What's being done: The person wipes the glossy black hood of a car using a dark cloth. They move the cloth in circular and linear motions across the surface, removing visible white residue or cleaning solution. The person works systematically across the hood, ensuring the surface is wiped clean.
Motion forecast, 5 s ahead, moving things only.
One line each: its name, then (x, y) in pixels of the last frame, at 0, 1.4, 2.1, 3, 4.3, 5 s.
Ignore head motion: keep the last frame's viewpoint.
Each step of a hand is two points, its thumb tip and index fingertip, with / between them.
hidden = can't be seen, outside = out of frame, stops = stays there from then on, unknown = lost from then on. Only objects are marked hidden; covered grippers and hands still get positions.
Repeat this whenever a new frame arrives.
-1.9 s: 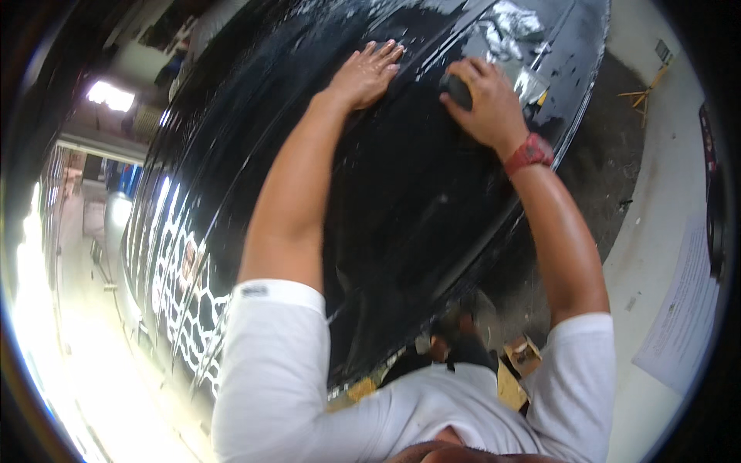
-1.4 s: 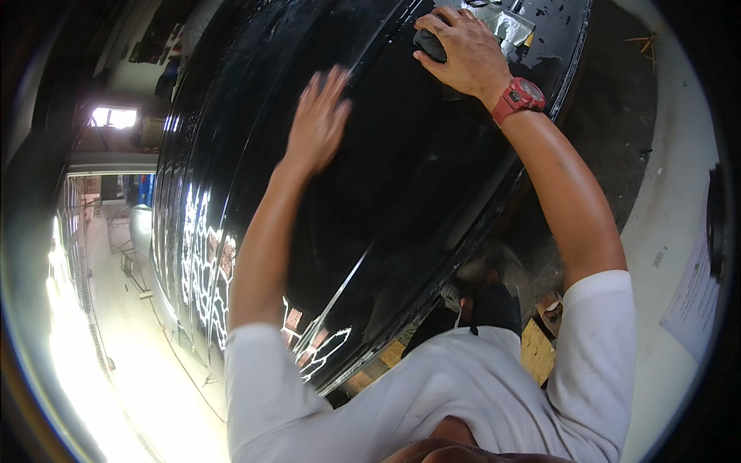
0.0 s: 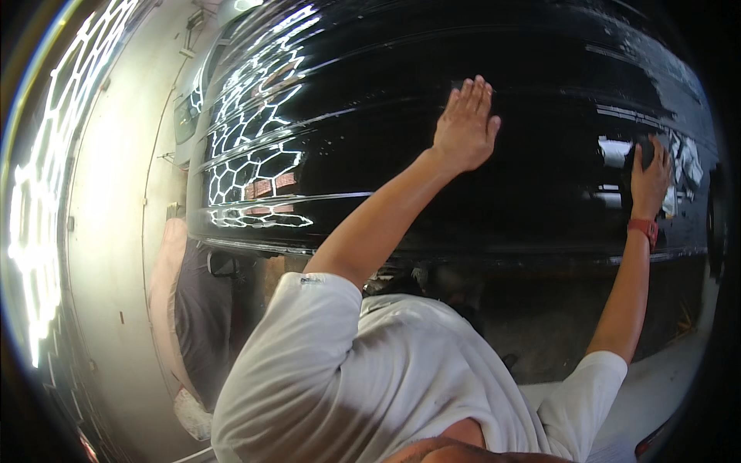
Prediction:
dark gray cloth: (646, 153) (638, 176) (658, 177) (660, 189) (643, 216) (616, 157)
small gray sanding pad: (461, 89) (586, 118) hidden (534, 129) (512, 189) hidden
left hand: (496, 120)/(487, 86) (589, 164)/(605, 139) (605, 190)/(624, 180) (513, 162)/(539, 139) (490, 229)/(517, 202) (314, 223)/(314, 192)
right hand: (642, 144)/(652, 133) (632, 167)/(648, 162) (656, 174)/(670, 169) (658, 181)/(671, 178) (632, 208)/(649, 206) (604, 150)/(619, 145)

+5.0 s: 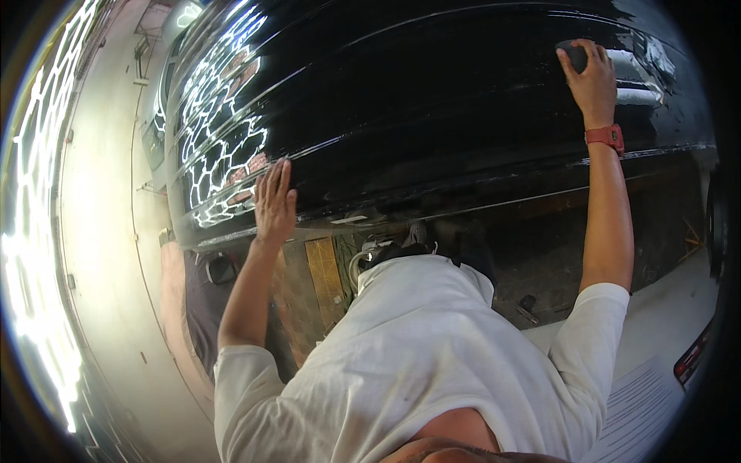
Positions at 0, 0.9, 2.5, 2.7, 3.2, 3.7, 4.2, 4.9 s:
dark gray cloth: (575, 56) hidden (532, 36) stops
small gray sanding pad: hidden hidden (307, 152) (264, 172) (282, 156) (224, 189) (204, 197) (211, 199)
left hand: (295, 187)/(288, 157) (394, 144)/(389, 119) (335, 300)/(326, 300) (320, 294)/(312, 294) (210, 215)/(201, 215) stops
right hand: (560, 49)/(575, 42) (499, 20)/outside (329, 158)/(296, 155) (278, 174)/(255, 172) (297, 152)/(273, 163) (232, 184)/(218, 194) (215, 193)/(203, 205) (221, 202)/(211, 200)

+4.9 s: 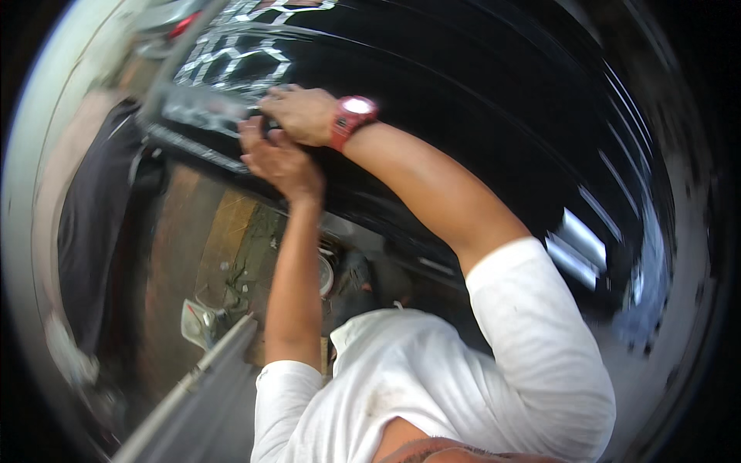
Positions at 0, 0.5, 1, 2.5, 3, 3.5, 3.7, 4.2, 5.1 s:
dark gray cloth: (618, 273) (618, 273) (618, 273) (618, 273) (618, 273) (618, 273) (618, 273) (618, 273) (615, 240)
small gray sanding pad: (273, 109) hidden hidden (403, 156) (324, 121) (507, 205) (585, 261) hidden hidden
left hand: (275, 129)/(256, 118) (378, 153)/(376, 141) (510, 224)/(515, 212) (376, 220)/(338, 182) (385, 227)/(341, 186) (371, 210)/(333, 177) (415, 200)/(388, 160) (521, 248)/(531, 217) (558, 206)/(572, 186)
right hand: (287, 126)/(269, 108) (576, 274)/(577, 254) (572, 268)/(577, 252) (420, 180)/(399, 154) (340, 146)/(314, 127) (501, 228)/(494, 204) (573, 271)/(578, 254) (595, 279)/(597, 273) (588, 221)/(597, 217)

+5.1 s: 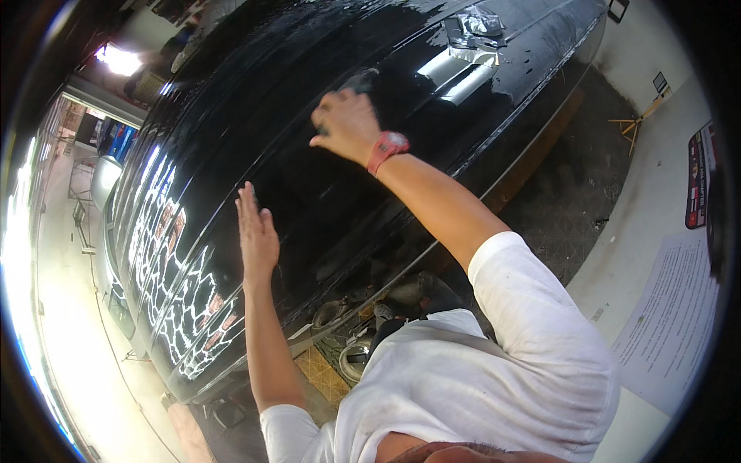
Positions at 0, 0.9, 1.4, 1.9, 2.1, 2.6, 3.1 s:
dark gray cloth: (344, 97) (477, 41) (467, 40) (464, 41) (476, 45) (465, 41) (469, 45)
left hand: (265, 209)/(249, 183) (345, 192)/(354, 161) (445, 98)/(451, 73) (429, 70)/(422, 46) (408, 87)/(401, 60) (430, 60)/(419, 39) (407, 78)/(396, 55)
right hand: (317, 141)/(319, 120) (466, 40)/(475, 27) (459, 44)/(464, 28) stops

